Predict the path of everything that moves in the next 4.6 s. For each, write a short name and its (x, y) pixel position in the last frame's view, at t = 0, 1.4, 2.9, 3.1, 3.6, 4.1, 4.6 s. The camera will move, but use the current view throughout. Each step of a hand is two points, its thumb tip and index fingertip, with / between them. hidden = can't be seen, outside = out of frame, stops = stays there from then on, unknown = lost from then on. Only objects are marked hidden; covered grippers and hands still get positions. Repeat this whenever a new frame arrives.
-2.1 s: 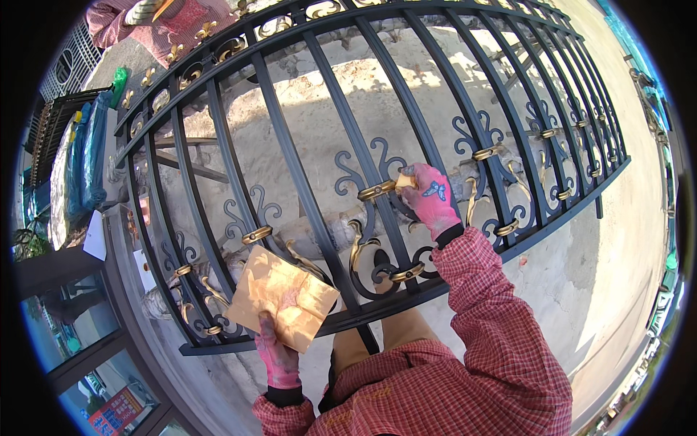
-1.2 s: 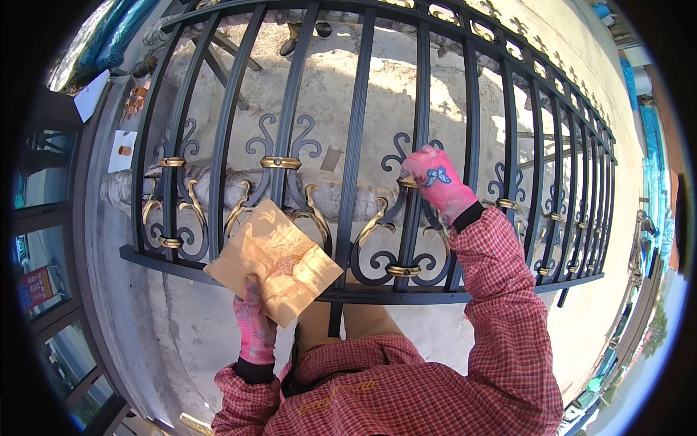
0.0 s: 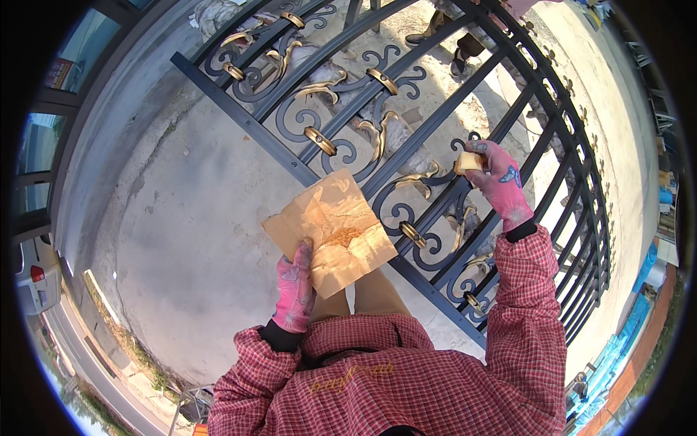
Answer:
gold-stained cardboard palette: (331, 232) (347, 282) (406, 290) (415, 291) (405, 305) (396, 312) (395, 316)
small paint sponge: (469, 162) (481, 202) (485, 289) (468, 308) (479, 304) (496, 242) (497, 244)
left hand: (305, 245)/(312, 237) (329, 301)/(327, 287) (388, 301)/(387, 288) (399, 301)/(398, 290) (386, 313)/(387, 303) (379, 327)/(375, 313) (380, 332)/(375, 316)
right hand: (469, 174)/(469, 152) (483, 214)/(484, 199) (476, 301)/(488, 282) (461, 318)/(474, 301) (476, 312)/(487, 296) (499, 245)/(501, 233) (500, 248)/(498, 237)

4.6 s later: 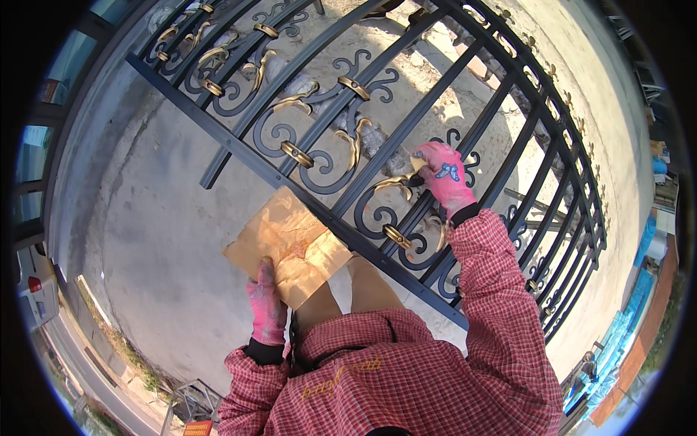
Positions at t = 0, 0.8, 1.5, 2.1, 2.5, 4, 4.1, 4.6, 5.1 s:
gold-stained cardboard palette: (288, 246) (288, 256) (365, 254) (358, 244) (352, 240) (393, 282) (391, 284) (408, 274) (349, 295)
small paint sponge: (418, 163) (397, 231) (421, 257) (470, 221) (453, 209) (429, 299) (436, 298) (511, 269) (432, 314)
left hand: (263, 260)/(269, 249) (263, 269)/(270, 260) (344, 263)/(348, 256) (338, 252)/(336, 245) (332, 251)/(327, 241) (375, 286)/(376, 276) (375, 290)/(377, 279) (392, 286)/(386, 270) (335, 299)/(337, 285)
right hand: (424, 169)/(416, 155) (409, 234)/(396, 228) (419, 270)/(426, 247) (470, 233)/(476, 215) (460, 213)/(458, 201) (431, 306)/(440, 289) (432, 308)/(440, 291) (507, 277)/(513, 266) (442, 321)/(433, 306)

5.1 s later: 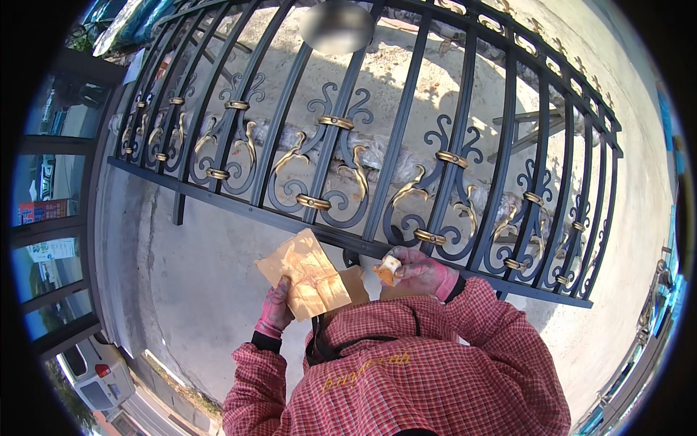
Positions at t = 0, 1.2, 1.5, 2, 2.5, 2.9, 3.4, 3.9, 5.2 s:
gold-stained cardboard palette: (303, 274) (269, 261) (268, 272) (302, 288) (314, 302) (314, 310) (316, 308) (318, 301) (324, 301)
small paint sponge: (387, 269) (457, 283) (489, 218) (460, 165) (460, 159) (444, 156) (465, 162) (469, 161) (472, 216)
left hand: (281, 278)/(295, 269) (249, 271)/(265, 256) (250, 282)/(266, 266) (283, 303)/(295, 286) (296, 321)/(306, 302) (299, 329)/(309, 309) (300, 327)/(310, 308) (302, 320)/(312, 301) (307, 320)/(316, 301)
right hand: (401, 274)/(388, 260) (461, 290)/(461, 270) (489, 227)/(494, 210) (471, 164)/(460, 155) (469, 156)/(456, 151) (453, 151)/(440, 147) (475, 161)/(463, 155) (478, 163)/(469, 153) (476, 222)/(473, 207)

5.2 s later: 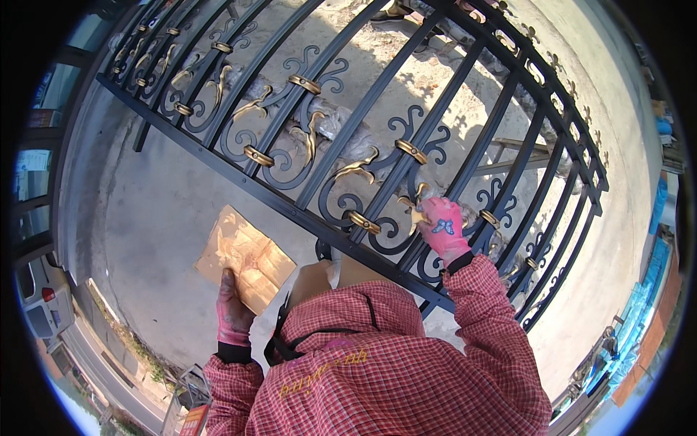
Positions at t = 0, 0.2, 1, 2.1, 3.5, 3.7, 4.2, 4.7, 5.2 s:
gold-stained cardboard palette: (245, 258) (241, 264) (229, 287) (277, 272) (368, 210) (342, 191) (338, 188) (359, 187) (373, 189)
small paint sponge: (419, 217) (407, 221) (387, 223) (424, 284) (477, 274) (465, 254) (450, 227) (462, 220) (453, 244)
left hand: (223, 273)/(239, 257) (220, 277)/(236, 262) (209, 301)/(224, 284) (249, 282)/(266, 264) (349, 204)/(354, 203) (319, 180)/(326, 180) (314, 177)/(319, 178) (339, 176)/(340, 173) (354, 179)/(354, 177)
right hand: (421, 225)/(423, 208) (410, 230)/(410, 214) (395, 230)/(389, 222) (421, 291)/(434, 273) (464, 275)/(482, 267) (457, 256)/(472, 248) (458, 232)/(461, 221) (465, 226)/(473, 219) (450, 252)/(461, 249)

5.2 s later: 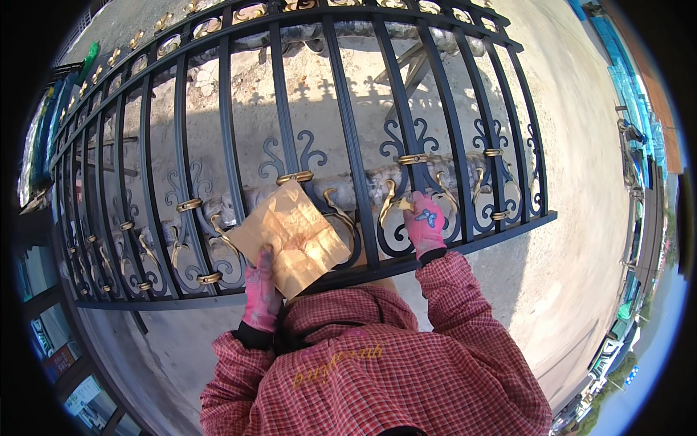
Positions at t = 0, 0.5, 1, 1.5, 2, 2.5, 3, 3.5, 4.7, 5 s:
gold-stained cardboard palette: (289, 238) (302, 233) (346, 218) (334, 207) (329, 203) (329, 205) (329, 205) (349, 205) (331, 205) (332, 205)
small paint sponge: (405, 204) (422, 213) (384, 223) (442, 183) (428, 167) (429, 164) (413, 166) (388, 209) (442, 176) (449, 195)
left hand: (264, 249)/(271, 240) (280, 239)/(287, 231) (325, 222)/(332, 220) (310, 211)/(317, 209) (307, 206)/(312, 206) (304, 209)/(311, 208) (304, 210)/(311, 209) (330, 210)/(332, 207) (309, 205)/(308, 203) (310, 205)/(308, 201)
right hand: (408, 212)/(415, 203) (417, 218)/(427, 207) (389, 233)/(394, 211) (438, 189)/(447, 175) (432, 170)/(440, 161) (429, 167)/(438, 156) (417, 170)/(423, 155) (392, 219)/(392, 195) (447, 181)/(446, 167) (450, 199)/(457, 191)

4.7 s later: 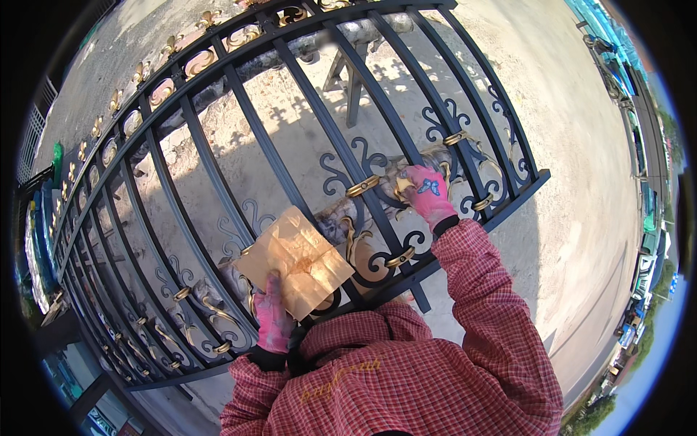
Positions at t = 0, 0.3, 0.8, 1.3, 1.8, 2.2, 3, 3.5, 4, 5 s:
gold-stained cardboard palette: (294, 263) (295, 261) (295, 271) (312, 288) (335, 296) (384, 283) (386, 293) (425, 294) (446, 300) (468, 296)
small paint sponge: (403, 185) (417, 202) (404, 217) (402, 264) (369, 302) (471, 198) (441, 173) (430, 170) (443, 157) (492, 278)
left hand: (271, 273)/(274, 266) (273, 273)/(274, 264) (271, 283)/(273, 272) (291, 301)/(301, 291) (322, 308)/(325, 297) (369, 303)/(368, 293) (377, 314)/(374, 303) (426, 317)/(414, 308) (451, 319)/(438, 310) (471, 310)/(464, 301)
right hand: (410, 188)/(405, 174) (420, 206)/(424, 196) (407, 222)/(410, 206) (401, 274)/(407, 250) (380, 308)/(371, 291) (470, 207)/(470, 191) (447, 181)/(438, 171) (438, 166)/(429, 165) (451, 161)/(438, 148) (499, 280)/(488, 282)

